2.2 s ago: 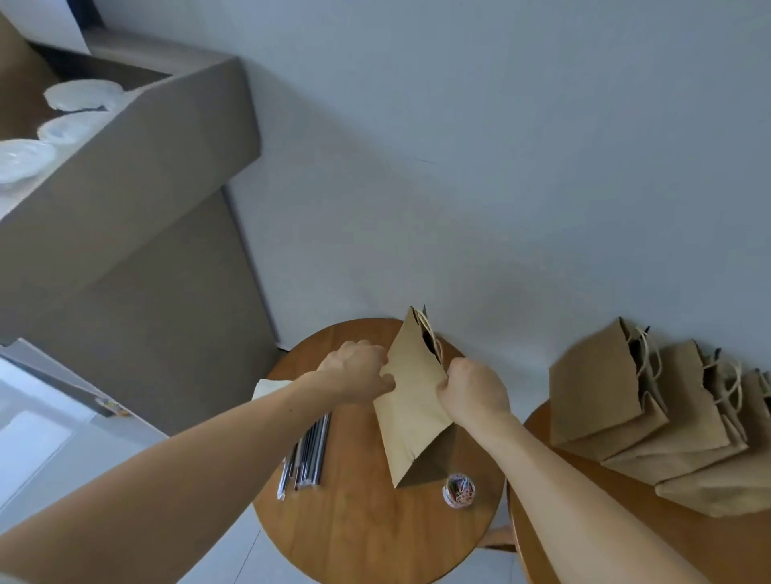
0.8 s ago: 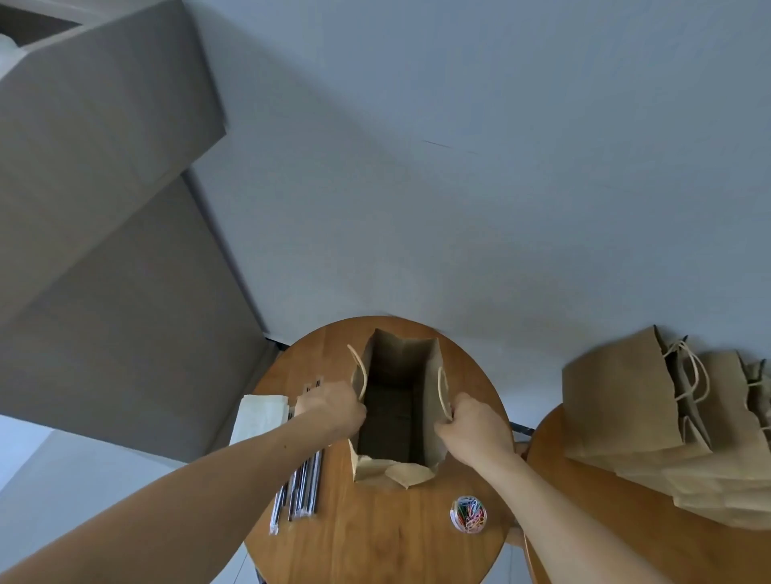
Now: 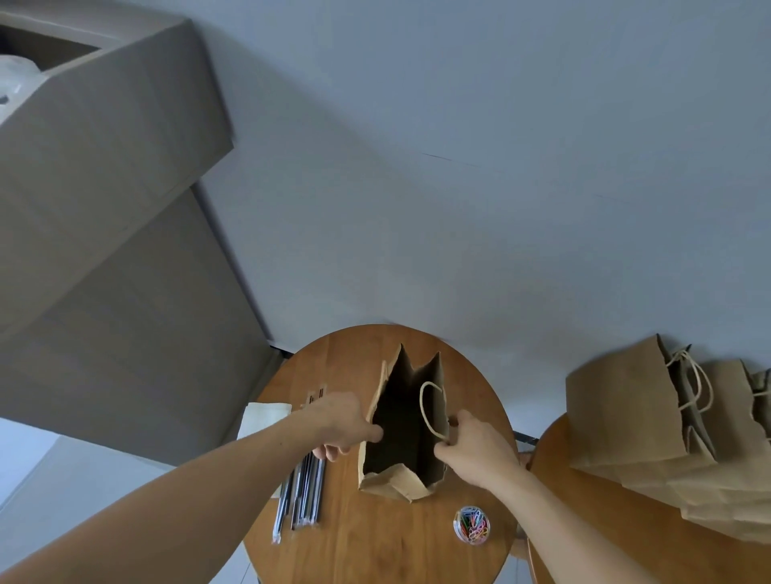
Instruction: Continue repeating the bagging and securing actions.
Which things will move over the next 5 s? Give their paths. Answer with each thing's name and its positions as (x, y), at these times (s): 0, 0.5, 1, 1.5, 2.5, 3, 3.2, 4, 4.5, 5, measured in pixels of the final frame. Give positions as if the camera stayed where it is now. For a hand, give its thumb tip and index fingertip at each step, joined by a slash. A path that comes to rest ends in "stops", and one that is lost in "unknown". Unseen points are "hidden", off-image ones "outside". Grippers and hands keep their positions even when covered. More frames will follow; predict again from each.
brown paper bag: (404, 427) (379, 432) (379, 432) (379, 432) (379, 432) (379, 432) (379, 432) (390, 441) (411, 458) (410, 434)
clear lidded plastic cup: outside outside outside (9, 111) outside (351, 168) (430, 258) (416, 344) (406, 384) (409, 433)
left hand: (379, 430)/(352, 442) (332, 312)/(324, 277) outside outside outside (278, 169)/(275, 137) (369, 262)/(362, 232) (378, 420)/(373, 429) (382, 413)/(380, 438) (365, 424)/(367, 430)
right hand: (432, 441)/(445, 420) (420, 327)/(419, 288) (112, 112)/(121, 81) outside outside (301, 145)/(355, 69) (402, 251)/(442, 192) (402, 344)/(436, 301) (408, 417)/(392, 349) (392, 450)/(410, 396)

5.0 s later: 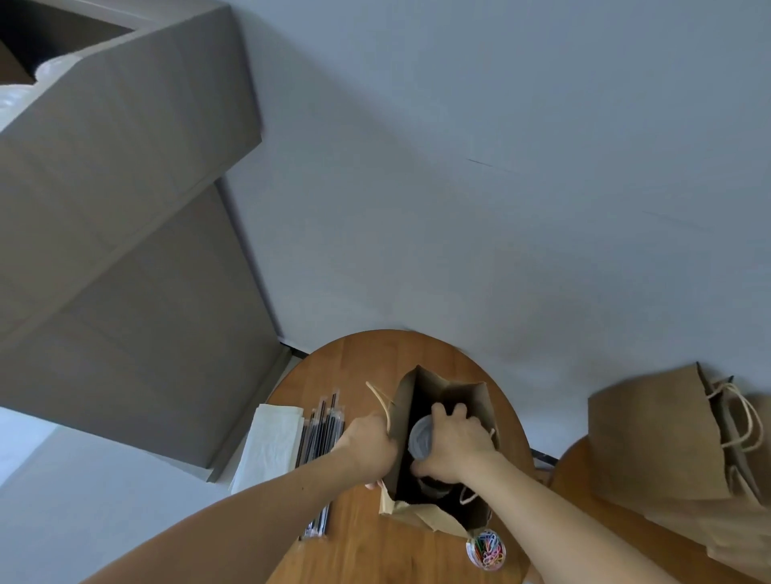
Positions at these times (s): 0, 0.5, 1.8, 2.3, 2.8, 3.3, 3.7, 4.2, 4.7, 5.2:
white paper napkin: (270, 447) (270, 447) (270, 447) (270, 447) (266, 448) (273, 437) (286, 431) (285, 419) (299, 353) (314, 321)
wrapped black straw: hidden hidden hidden hidden hidden hidden (330, 471) (339, 473) (307, 369) (317, 330)
left hand: (385, 439)/(386, 445) (382, 443)/(382, 446) (353, 466)/(368, 439) (247, 404)/(256, 402) (246, 428)/(251, 429) (271, 407)/(267, 418) (279, 422)/(281, 427) (277, 413)/(281, 414) (289, 362)/(298, 359) (321, 306)/(326, 306)
right hand: (411, 467)/(431, 410) (406, 472)/(412, 433) (428, 354)/(425, 346) (291, 434)/(293, 438) (288, 450)/(293, 464) (282, 439)/(286, 435) (335, 456)/(338, 454) (332, 466)/(339, 484) (305, 373)/(307, 365) (318, 324)/(351, 309)

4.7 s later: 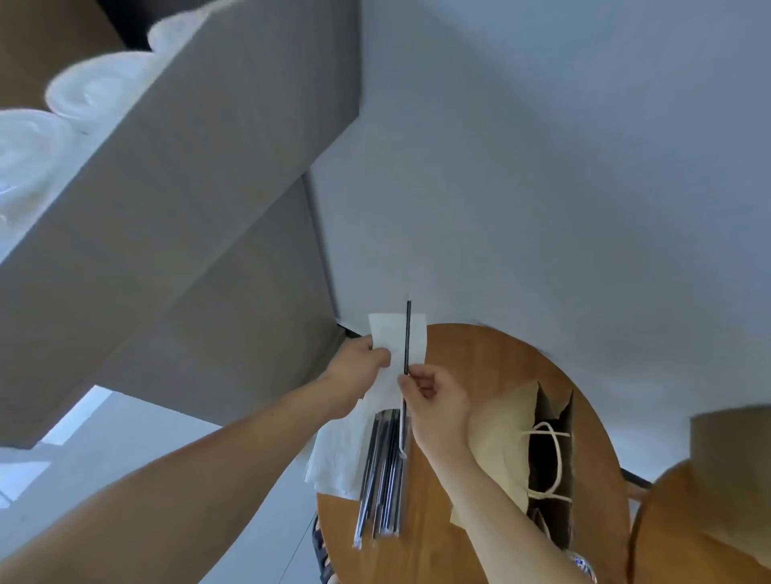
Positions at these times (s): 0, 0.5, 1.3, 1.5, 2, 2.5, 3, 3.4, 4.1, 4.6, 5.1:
brown paper bag: (520, 464) (520, 464) (520, 464) (520, 464) (523, 475) (520, 486) (538, 466) (553, 470) (534, 478) (518, 471) (521, 476)
white paper napkin: (396, 358) (436, 328) (563, 348) (634, 335) (591, 342) (542, 423) (502, 438) (521, 479) (538, 478) hidden hidden
wrapped black straw: (406, 376) (439, 344) (585, 369) (655, 349) (600, 349) (555, 444) (529, 469) (512, 486) (529, 480) hidden hidden
left hand: (382, 364)/(392, 362) (440, 315)/(444, 314) (587, 331)/(579, 325) (580, 339)/(567, 325) (548, 509)/(506, 482) (481, 451)/(473, 465) (489, 464)/(492, 477) (494, 469)/(499, 481) (515, 473)/(502, 450) (586, 541)/(554, 495) (532, 453)/(525, 475)
right hand: (401, 378)/(405, 371) (438, 336)/(473, 320) (561, 356)/(566, 351) (629, 345)/(635, 346) (590, 350)/(591, 357) (543, 427)/(551, 428) (509, 468)/(507, 462) (510, 462)/(513, 463) (554, 396)/(567, 371) (566, 425)/(539, 451) (584, 448)/(588, 406)

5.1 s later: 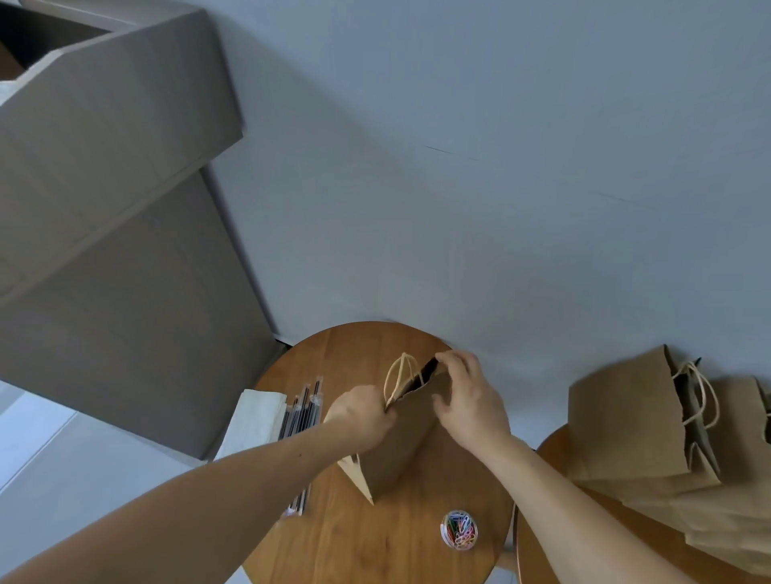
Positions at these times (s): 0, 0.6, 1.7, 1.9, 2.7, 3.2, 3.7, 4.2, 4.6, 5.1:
brown paper bag: (392, 434) (408, 422) (416, 414) (414, 415) (410, 416) (388, 421) (388, 419) (388, 415) stops
small paper clip: hidden hidden hidden hidden (457, 498) (402, 394) (392, 382) stops
left hand: (389, 405)/(379, 421) (388, 395)/(379, 407) (389, 387)/(374, 404) (390, 386)/(376, 405) (390, 388)/(373, 404) (389, 386)/(373, 403) (384, 386)/(384, 390) (385, 380)/(384, 389) stops
right hand: (431, 397)/(434, 361) (434, 396)/(439, 396) (457, 519)/(457, 536) (462, 523)/(459, 537) (454, 504)/(458, 501) (410, 410)/(405, 400) (399, 381)/(392, 374) (396, 379)/(390, 374) stops

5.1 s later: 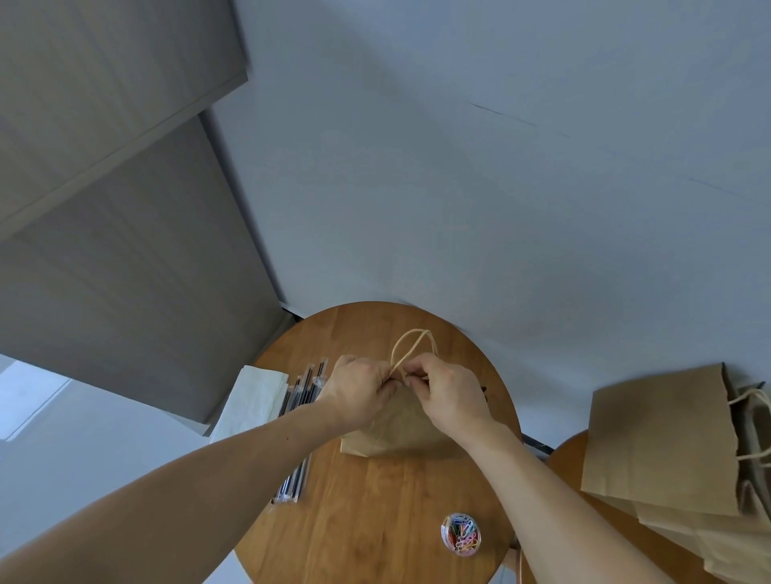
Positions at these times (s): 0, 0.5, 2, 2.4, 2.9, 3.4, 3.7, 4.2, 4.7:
brown paper bag: (400, 421) (403, 423) (408, 420) (409, 417) (348, 367) outside hidden hidden outside
small paper clip: (404, 378) (406, 381) (407, 399) (404, 389) (301, 312) hidden hidden hidden outside
left hand: (394, 375)/(394, 383) (395, 382)/(394, 390) (352, 422)/(352, 406) (338, 401)/(331, 418) (197, 349)/(205, 367) unknown
right hand: (406, 375)/(404, 368) (408, 377)/(404, 373) (453, 416)/(473, 374) (463, 404)/(463, 404) (422, 331)/(422, 341) unknown

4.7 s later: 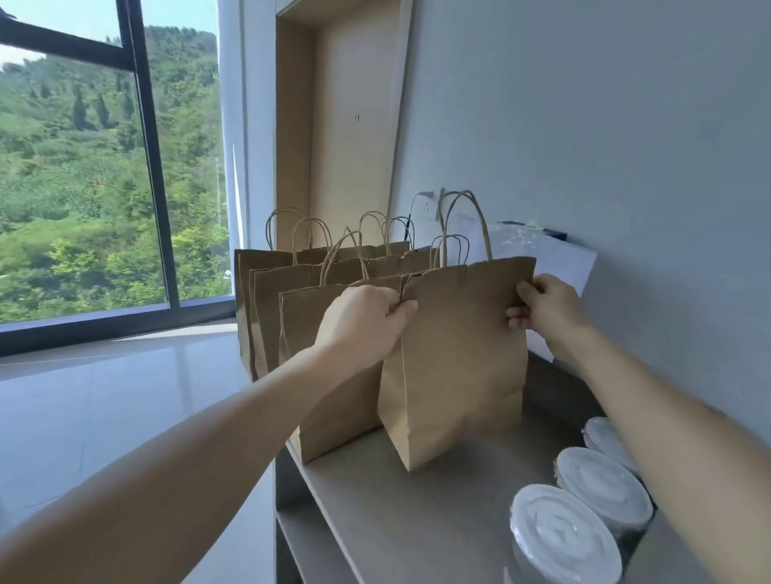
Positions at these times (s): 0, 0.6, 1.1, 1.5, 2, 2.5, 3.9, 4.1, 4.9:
brown paper bag: (458, 359) (473, 361) (475, 365) (482, 363) (482, 363) (482, 363) hidden hidden hidden
small paper clip: (467, 277) (477, 292) (479, 297) (491, 306) hidden hidden hidden hidden hidden
left hand: (412, 298)/(384, 328) (443, 312)/(427, 330) (442, 322)/(429, 340) (458, 329)/(444, 285) (650, 460)/(622, 407) unknown
right hand: (523, 285)/(516, 291) (517, 295)/(510, 299) (515, 299)/(514, 285) (540, 316)/(555, 292) (764, 543)/outside unknown

